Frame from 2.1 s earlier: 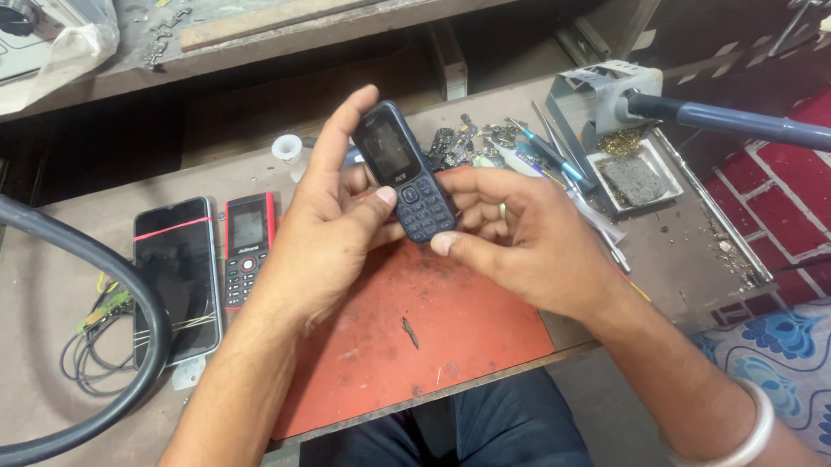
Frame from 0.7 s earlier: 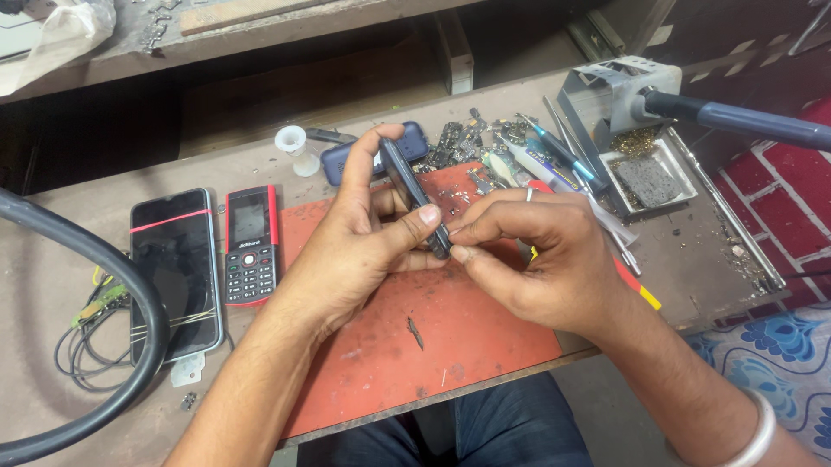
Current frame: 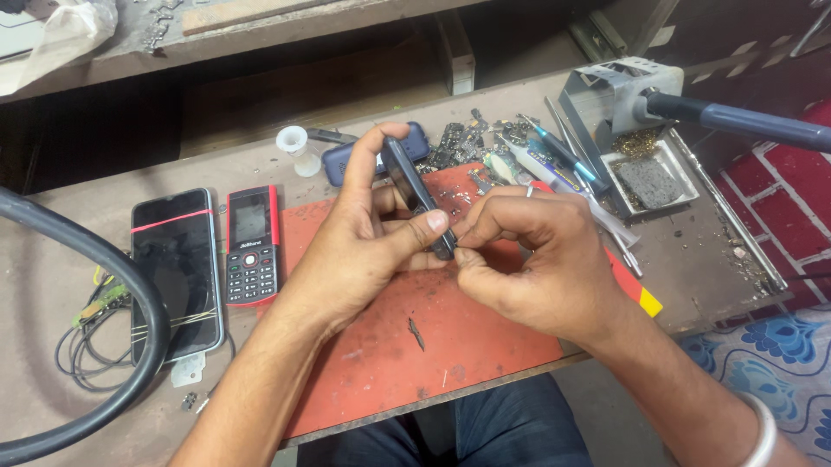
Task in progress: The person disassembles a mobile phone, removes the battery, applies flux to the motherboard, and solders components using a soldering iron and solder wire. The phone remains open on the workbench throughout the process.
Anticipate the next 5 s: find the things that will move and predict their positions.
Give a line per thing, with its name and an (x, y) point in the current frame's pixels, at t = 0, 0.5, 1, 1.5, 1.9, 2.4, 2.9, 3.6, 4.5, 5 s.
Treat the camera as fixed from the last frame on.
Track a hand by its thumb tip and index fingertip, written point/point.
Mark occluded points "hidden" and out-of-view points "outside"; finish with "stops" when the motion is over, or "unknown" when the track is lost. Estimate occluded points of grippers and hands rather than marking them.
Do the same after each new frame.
dark blue keypad phone body: (419, 196) (437, 194) (440, 196) (440, 197) (449, 199) (456, 205) (456, 191) (451, 211) (450, 206) (456, 214)
phone front cover with keypad: (415, 197) (430, 195) (432, 197) (432, 198) (439, 202) (446, 206) (444, 193) (451, 212) (443, 209) (448, 219)
left hand: (441, 216)/(403, 127) (456, 273)/(419, 109) (458, 273)/(411, 111) (452, 276)/(414, 109) (452, 280)/(417, 114) (457, 287)/(429, 113) (442, 266)/(455, 94) (415, 238)/(463, 149) (477, 251)/(434, 120) (470, 263)/(434, 125)
right hand: (468, 257)/(473, 253) (474, 256)/(486, 246) (483, 260)/(441, 131) (477, 250)/(434, 125) (478, 231)/(439, 133) (482, 180)/(460, 156) (492, 176)/(483, 149) (517, 223)/(484, 184) (496, 238)/(490, 221) (492, 246)/(481, 204)

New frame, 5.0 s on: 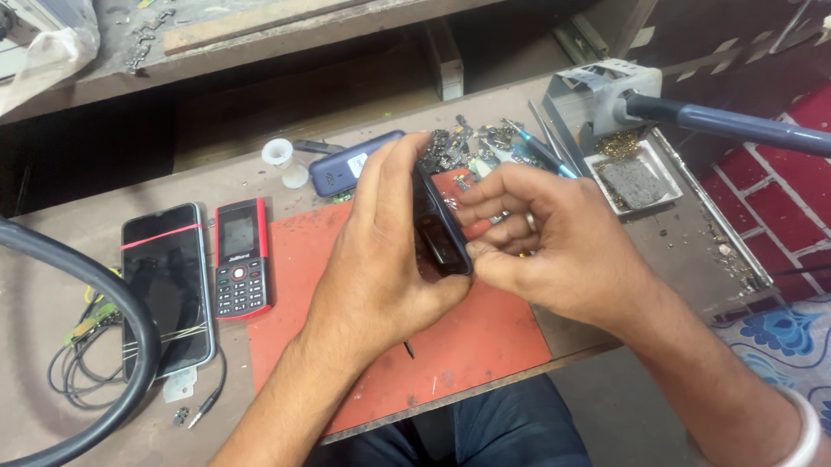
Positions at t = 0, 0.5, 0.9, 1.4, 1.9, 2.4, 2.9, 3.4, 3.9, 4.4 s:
dark blue keypad phone body: (444, 221) (459, 225) (463, 229) (433, 185) (458, 186) (470, 185) (519, 134) (544, 123) (539, 123) (532, 128)
phone front cover with keypad: (436, 226) (449, 229) (453, 233) (423, 192) (421, 201) (336, 208) (324, 198) (367, 118) (435, 127) (439, 137)
left hand: (460, 268)/(418, 135) (462, 271)/(437, 133) (456, 280)/(439, 128) (480, 245)/(378, 104) (464, 269)/(381, 109) (311, 217)/(343, 156) (315, 185)/(310, 161) (343, 101)/(342, 91) (412, 118)/(403, 104) (405, 122)/(405, 109)
right hand: (481, 251)/(468, 210) (462, 197)/(452, 142) (451, 160)/(442, 152) (483, 229)/(452, 185) (519, 185)/(480, 173) (542, 170)/(507, 162) (594, 142)/(560, 132) (624, 132)/(584, 122) (619, 131)/(582, 121) (615, 132)/(576, 123)

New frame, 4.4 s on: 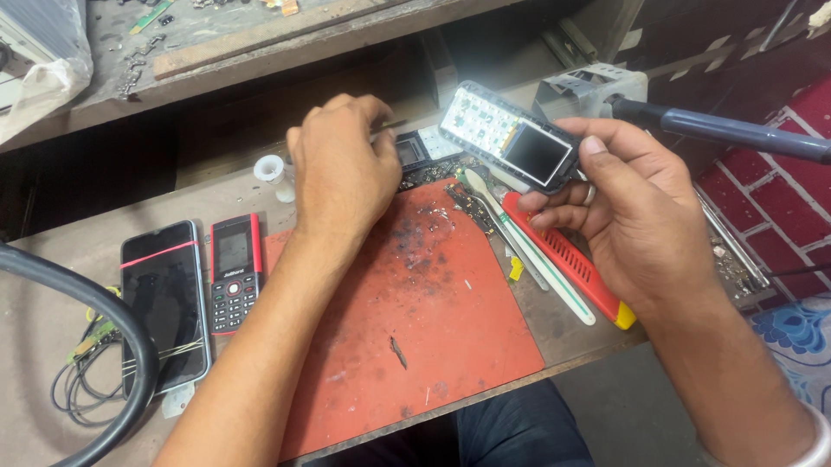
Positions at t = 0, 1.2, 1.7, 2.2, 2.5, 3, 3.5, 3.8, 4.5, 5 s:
dark blue keypad phone body: (510, 137) (401, 200) (404, 204) (425, 212) (427, 221) (428, 221) (428, 225) stops
phone front cover with keypad: (422, 147) (400, 153) stops
beige foil shield sticker: hidden hidden (424, 187) (446, 199) (446, 211) (450, 206) (450, 209) (451, 211) stops
left hand: (386, 134)/(386, 120) (391, 247)/(366, 183) (396, 250)/(361, 168) (411, 262)/(388, 196) (409, 268)/(403, 202) (411, 264)/(397, 197) (414, 268)/(404, 202) (413, 269)/(405, 206) stops
right hand: (592, 140)/(554, 131) (461, 219)/(453, 181) (466, 218)/(458, 167) (478, 204)/(476, 164) (471, 210)/(467, 189) (463, 229)/(460, 212) (453, 239)/(458, 225) (451, 243)/(461, 236) (451, 242)/(459, 232) (452, 250)/(465, 245)

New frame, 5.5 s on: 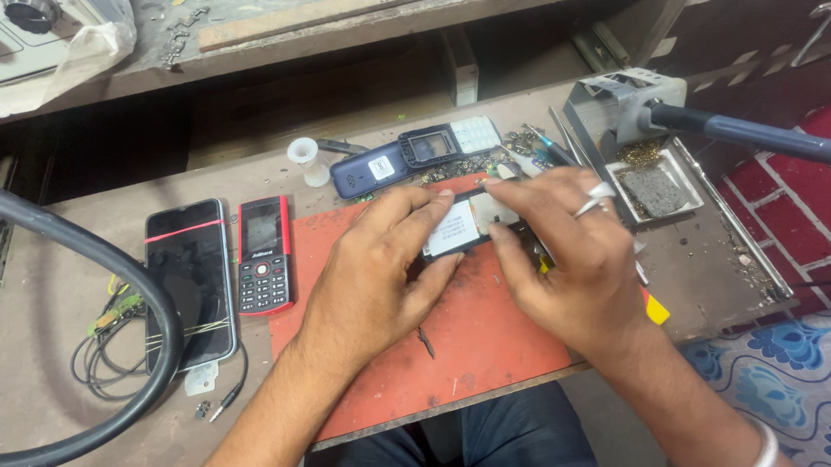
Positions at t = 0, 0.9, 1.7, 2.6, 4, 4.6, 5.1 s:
beige foil shield sticker: (491, 210) (485, 199) (489, 199) (492, 204) (505, 195) stops
right hand: (503, 228)/(496, 187) (492, 238)/(511, 143) (488, 240)/(524, 140) (504, 233)/(544, 129) (510, 221)/(523, 217) (517, 215)/(528, 215) (522, 215)/(533, 217)

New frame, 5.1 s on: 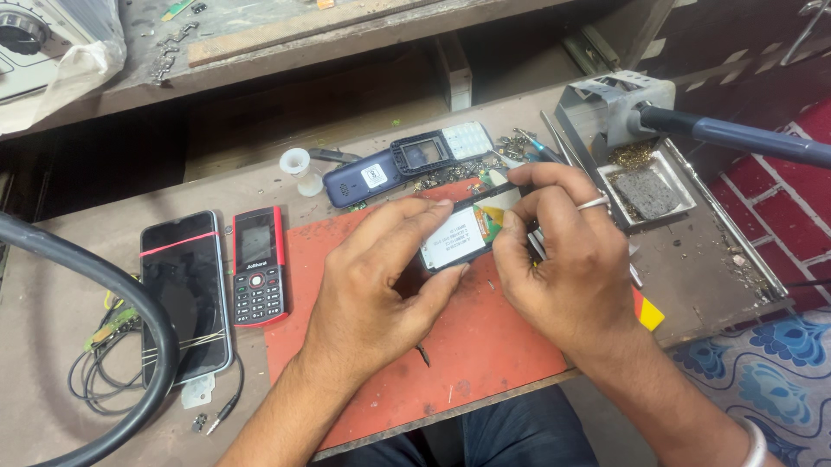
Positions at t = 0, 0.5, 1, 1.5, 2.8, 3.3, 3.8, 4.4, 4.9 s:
beige foil shield sticker: (497, 206) (507, 204) (504, 203) (500, 211) (515, 211) (514, 204) (511, 207) (509, 196) (521, 201)
right hand: (511, 220)/(522, 222) (521, 213)/(531, 213) (526, 205)/(520, 195) (492, 228)/(510, 200) (534, 196)/(533, 169) (514, 214)/(520, 207) (541, 188)/(534, 170) (505, 211)/(524, 207) (529, 196)/(539, 201)

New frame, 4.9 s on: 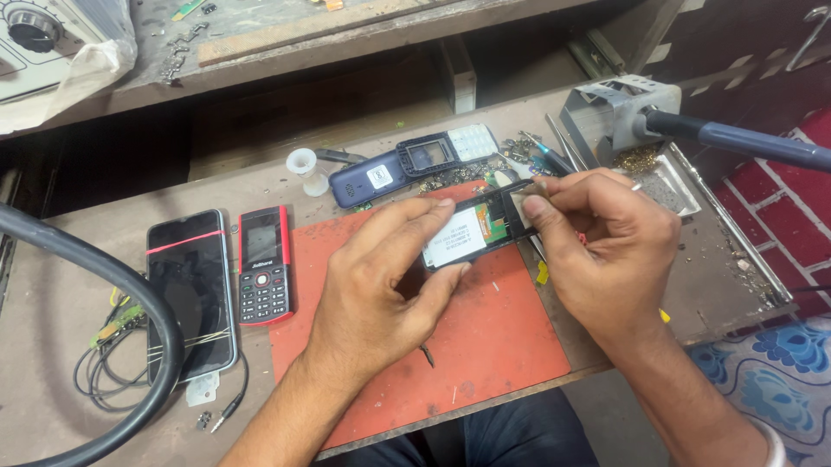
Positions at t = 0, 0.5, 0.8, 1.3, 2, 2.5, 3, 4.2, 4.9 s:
dark blue keypad phone body: (479, 226) (480, 227) (465, 213) (462, 215) (472, 218) (497, 211) (597, 194) (429, 249) (433, 257)
beige foil shield sticker: (526, 204) (556, 198) (610, 164) hidden hidden hidden hidden hidden hidden
left hand: (459, 267)/(448, 204) (451, 268)/(446, 205) (441, 257)/(427, 196) (441, 257)/(427, 196) (451, 259)/(437, 196) (469, 255)/(458, 186) (559, 244)/(557, 164) (407, 287)/(392, 220) (389, 264)/(397, 224)
right hand: (534, 199)/(544, 204) (568, 181)/(582, 204) (613, 161)/(627, 167) (603, 158)/(593, 138) (700, 228)/(691, 215) (667, 186)/(679, 178) (803, 266)/(814, 263) (465, 283)/(460, 189) (700, 401)/(714, 375)

